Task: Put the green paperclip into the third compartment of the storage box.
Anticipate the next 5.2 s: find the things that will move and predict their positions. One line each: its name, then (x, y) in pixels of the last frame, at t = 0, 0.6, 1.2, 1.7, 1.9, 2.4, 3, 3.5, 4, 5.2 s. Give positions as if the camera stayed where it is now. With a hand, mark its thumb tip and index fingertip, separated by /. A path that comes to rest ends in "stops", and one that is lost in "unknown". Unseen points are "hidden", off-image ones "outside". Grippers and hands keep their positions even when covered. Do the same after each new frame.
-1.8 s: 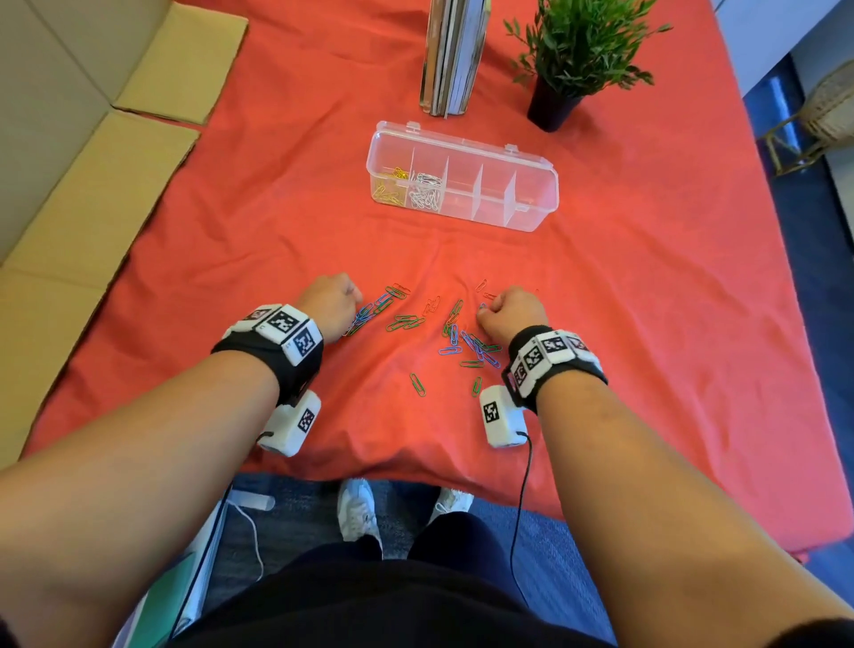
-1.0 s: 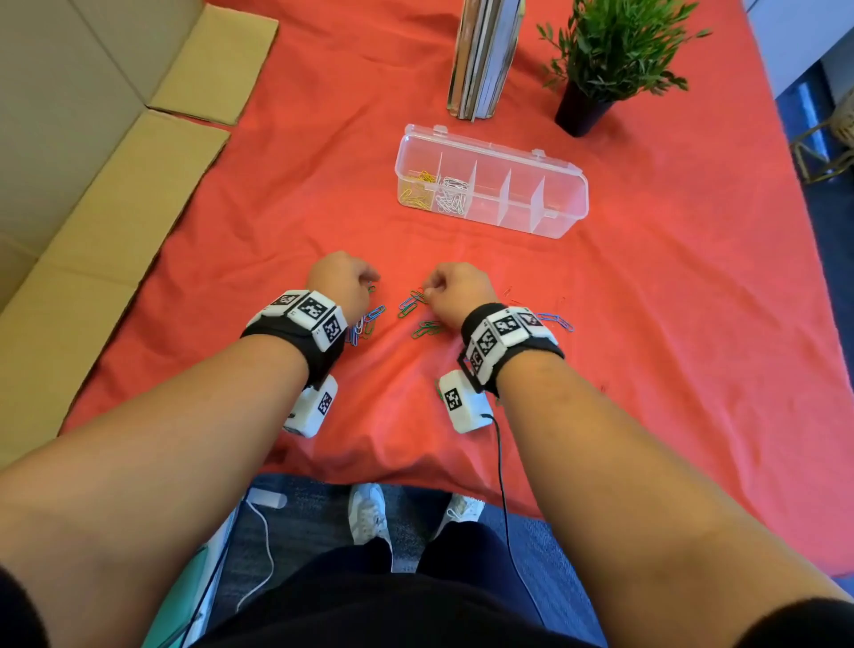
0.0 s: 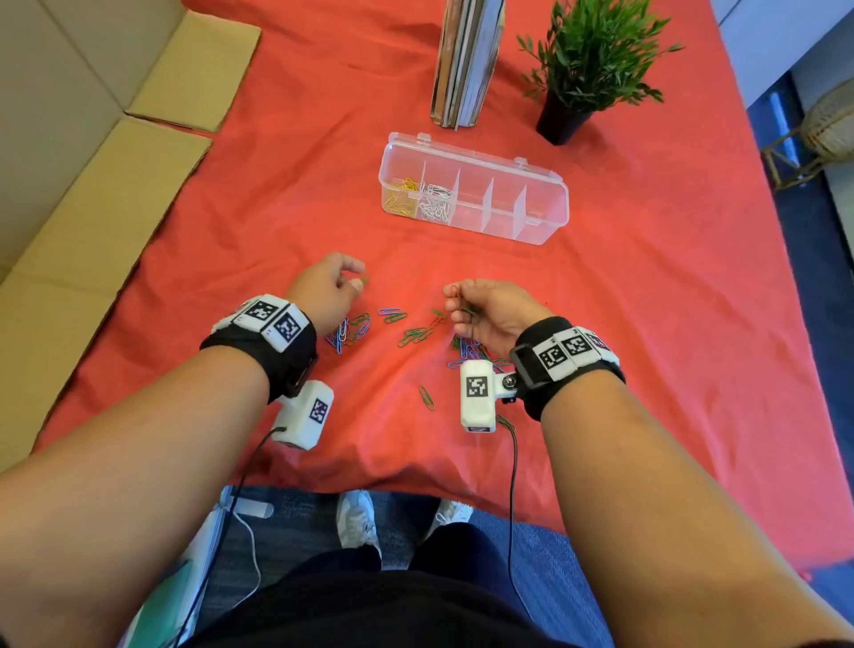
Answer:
bunch of green paperclips: (470, 311) hidden hidden hidden (499, 328) (492, 307) (482, 277) (485, 292) (488, 305) hidden
bunch of green paperclips: hidden (348, 314) hidden hidden hidden hidden hidden (368, 304) hidden hidden
left hand: (358, 281)/(364, 275) (368, 287)/(368, 289) (367, 322)/(361, 314) (359, 299)/(366, 294) (366, 293)/(378, 289) (373, 332)/(365, 323) (350, 332)/(344, 328) (360, 298)/(378, 294) (406, 312)/(404, 303) (385, 333)/(392, 325)
right hand: (460, 283)/(446, 291) (489, 294)/(479, 293) (479, 302)/(482, 304) (492, 299)/(485, 289) (482, 299)/(486, 301) (469, 310)/(477, 308) (485, 260)/(475, 261) (417, 347)/(409, 334) (483, 288)/(474, 284) (445, 298)/(446, 295)

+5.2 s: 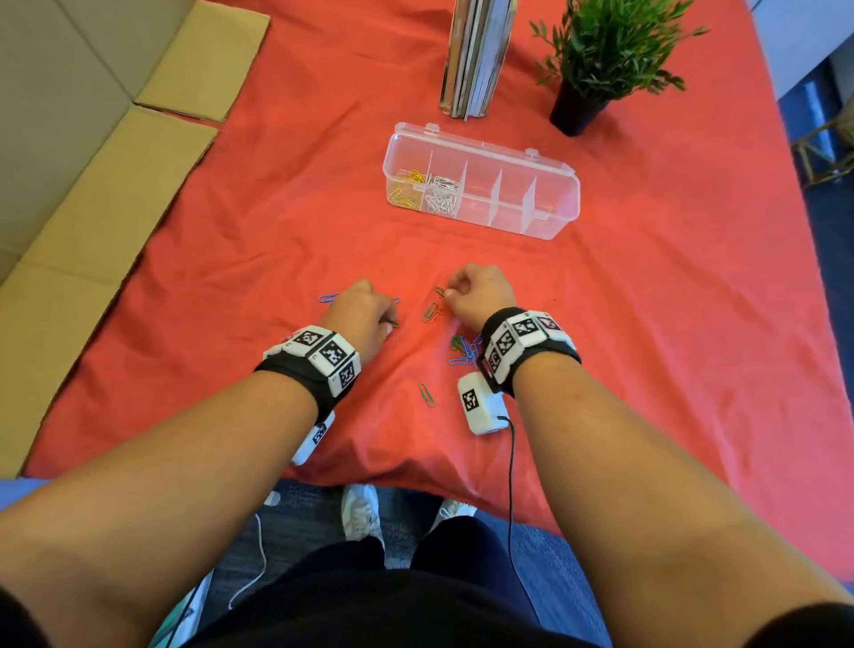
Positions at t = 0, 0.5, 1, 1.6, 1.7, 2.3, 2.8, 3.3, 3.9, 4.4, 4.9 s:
bunch of green paperclips: hidden hidden (369, 348) hidden hidden hidden hidden hidden (441, 359) hidden hidden
left hand: (386, 327)/(394, 319) (387, 327)/(390, 328) (387, 331)/(399, 331) (428, 396)/(433, 392) (428, 390)/(430, 387) (455, 329)/(472, 338) (441, 345)/(439, 341) (419, 317)/(431, 305) (455, 339)/(466, 337) (457, 362)/(454, 357) (449, 355)/(445, 347)
right hand: (449, 293)/(450, 290) (458, 290)/(465, 285) (428, 314)/(429, 305) (459, 323)/(459, 306) (462, 322)/(457, 306) (541, 348)/(530, 335) (523, 345)/(498, 334) (504, 332)/(497, 323) (485, 360)/(483, 353) (532, 341)/(540, 337) (537, 343)/(542, 338)

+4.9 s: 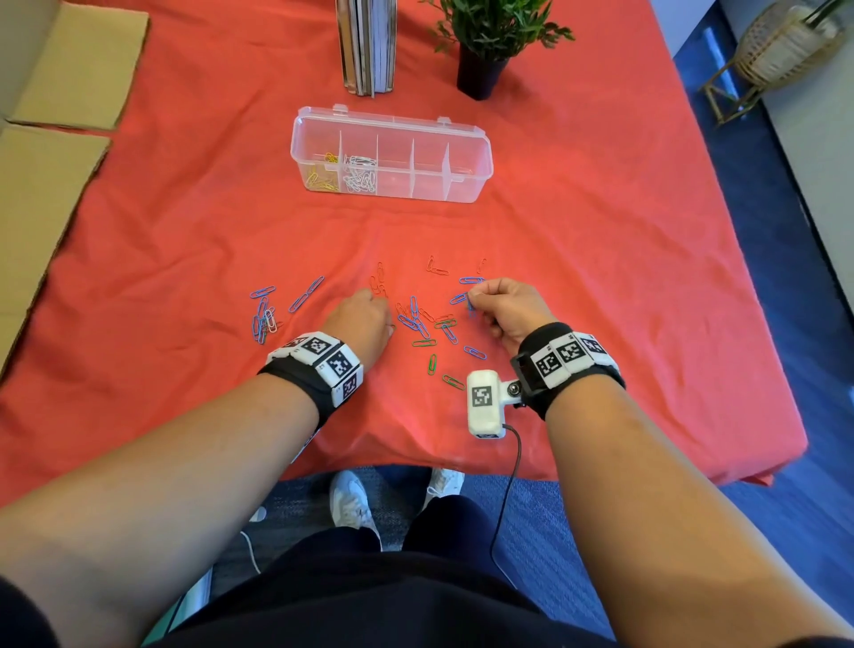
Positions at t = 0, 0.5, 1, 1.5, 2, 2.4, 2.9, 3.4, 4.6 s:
bunch of green paperclips: hidden hidden (494, 321) hidden hidden hidden (497, 287) (451, 210) hidden
bunch of green paperclips: hidden hidden hidden hidden hidden hidden (370, 279) (261, 244) hidden
left hand: (390, 327)/(385, 321) (392, 307)/(401, 302) (419, 315)/(418, 329) (418, 342)/(418, 340) (430, 354)/(446, 347) (429, 360)/(427, 357) (365, 271)/(367, 280) (263, 222)/(278, 217) (299, 286)/(299, 288)
right hand: (471, 300)/(473, 294) (481, 291)/(479, 288) (473, 296)/(467, 292) (459, 321)/(458, 321) (460, 373)/(463, 371) (457, 370)/(461, 369) (476, 275)/(475, 256) (454, 183)/(441, 180) (374, 300)/(363, 296)

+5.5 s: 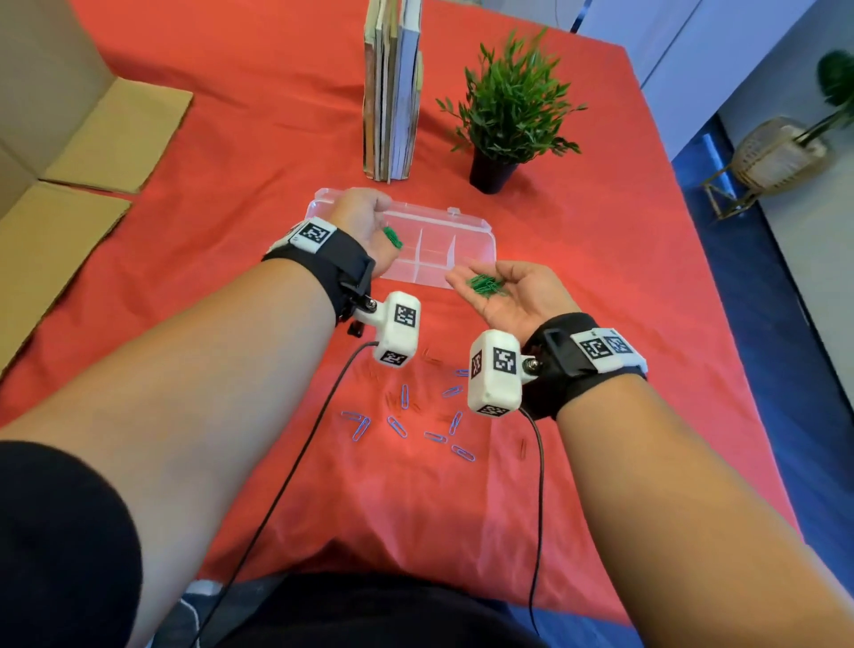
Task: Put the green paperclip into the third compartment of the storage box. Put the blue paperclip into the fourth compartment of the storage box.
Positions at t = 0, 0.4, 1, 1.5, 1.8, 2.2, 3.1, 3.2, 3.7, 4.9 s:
bunch of green paperclips: (484, 285) (443, 243) (398, 250) stops
white paperclip: (253, 400) (253, 400) (253, 400) (294, 346) (318, 313) (346, 236) hidden hidden hidden hidden
green paperclip: hidden hidden hidden hidden hidden (234, 388) (235, 362) (244, 361) (294, 346) (300, 344)
bunch of blue paperclips: hidden hidden hidden hidden hidden hidden (241, 369) (247, 366) (292, 362) (292, 363)
left hand: (392, 209)/(398, 207) (339, 245)/(342, 230) (238, 391)/(236, 365) (217, 409)/(224, 375) (252, 408)/(245, 382) (222, 390)/(239, 370) (233, 358)/(231, 350) (242, 358)/(239, 344) (291, 345)/(278, 370) (296, 340)/(292, 344)
right hand: (489, 269)/(464, 263) (443, 235)/(439, 225) (324, 308)/(308, 305) (262, 383)/(274, 385) (330, 322)/(317, 316) (362, 248)/(347, 237) (252, 358)/(247, 361) (258, 358)/(255, 363) (310, 350)/(303, 356) (312, 333)/(306, 334)

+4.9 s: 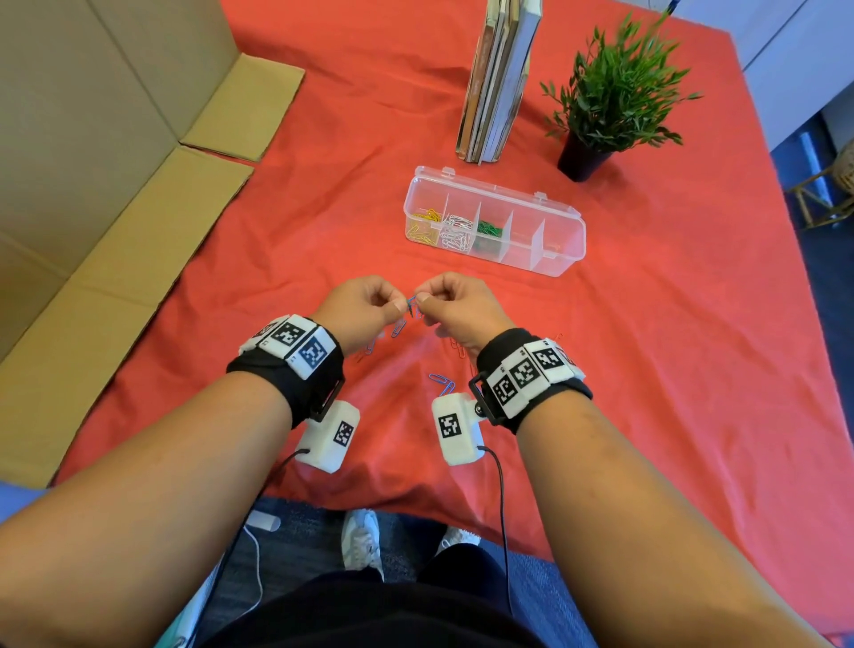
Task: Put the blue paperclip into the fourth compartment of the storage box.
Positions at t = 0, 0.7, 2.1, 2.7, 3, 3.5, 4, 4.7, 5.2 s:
green paperclip: (410, 306) (390, 298) hidden hidden hidden hidden hidden hidden hidden
bunch of blue paperclips: hidden hidden (354, 328) (346, 326) (366, 336) (400, 354) (434, 371) (454, 360) (468, 352)
bunch of blue paperclips: (402, 322) (433, 292) hidden (474, 342) (461, 376) (507, 387) (555, 399) (546, 358) (541, 355)
left hand: (405, 302)/(404, 305) (385, 308)/(393, 300) (359, 340)/(367, 314) (357, 314)/(365, 312) (388, 331)/(376, 338) (383, 339)/(378, 341) (450, 346)/(458, 354) (470, 392)/(464, 389) (482, 334)/(490, 338)
right hand: (420, 297)/(418, 297) (445, 281)/(434, 281) (383, 335)/(384, 314) (464, 329)/(456, 327) (452, 384)/(446, 372) (462, 396)/(458, 381) (556, 388)/(542, 372) (557, 363)/(555, 360) (564, 348)/(563, 340)

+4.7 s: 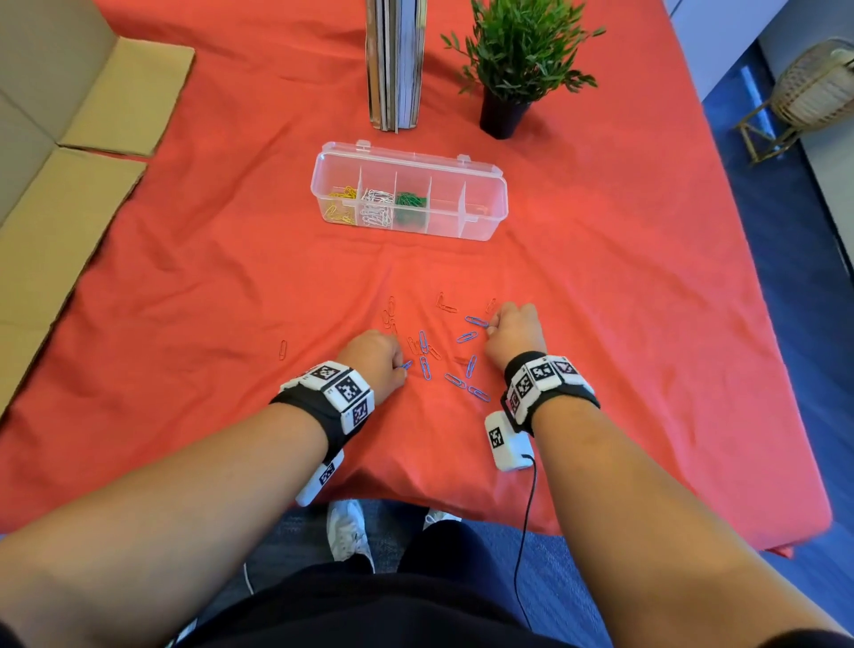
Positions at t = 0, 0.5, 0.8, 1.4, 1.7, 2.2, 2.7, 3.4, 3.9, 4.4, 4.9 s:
bunch of blue paperclips: (377, 340) (390, 330) (394, 339) (402, 357) (406, 366) hidden hidden (431, 369) (421, 371) (411, 373) (401, 375)
bunch of blue paperclips: (483, 325) (477, 322) (473, 320) (477, 333) (479, 340) hidden hidden hidden hidden (473, 372) (473, 393)
left hand: (405, 370)/(399, 368) (404, 309)/(410, 312) (434, 328)/(425, 330) (421, 328)/(429, 322) (410, 349)/(424, 351) (429, 366)/(420, 361) (425, 369)/(428, 366) (443, 341)/(462, 352) (454, 388)/(454, 382) (440, 387)/(437, 381) (418, 357)/(426, 354)
right hand: (494, 328)/(492, 326) (495, 312)/(491, 303) (479, 323)/(477, 317) (476, 345)/(475, 337) (486, 350)/(477, 339) (476, 369)/(485, 344) (480, 367)/(485, 353) (534, 344)/(539, 340) (519, 337)/(526, 336) (476, 371)/(483, 369) (484, 396)/(485, 384)

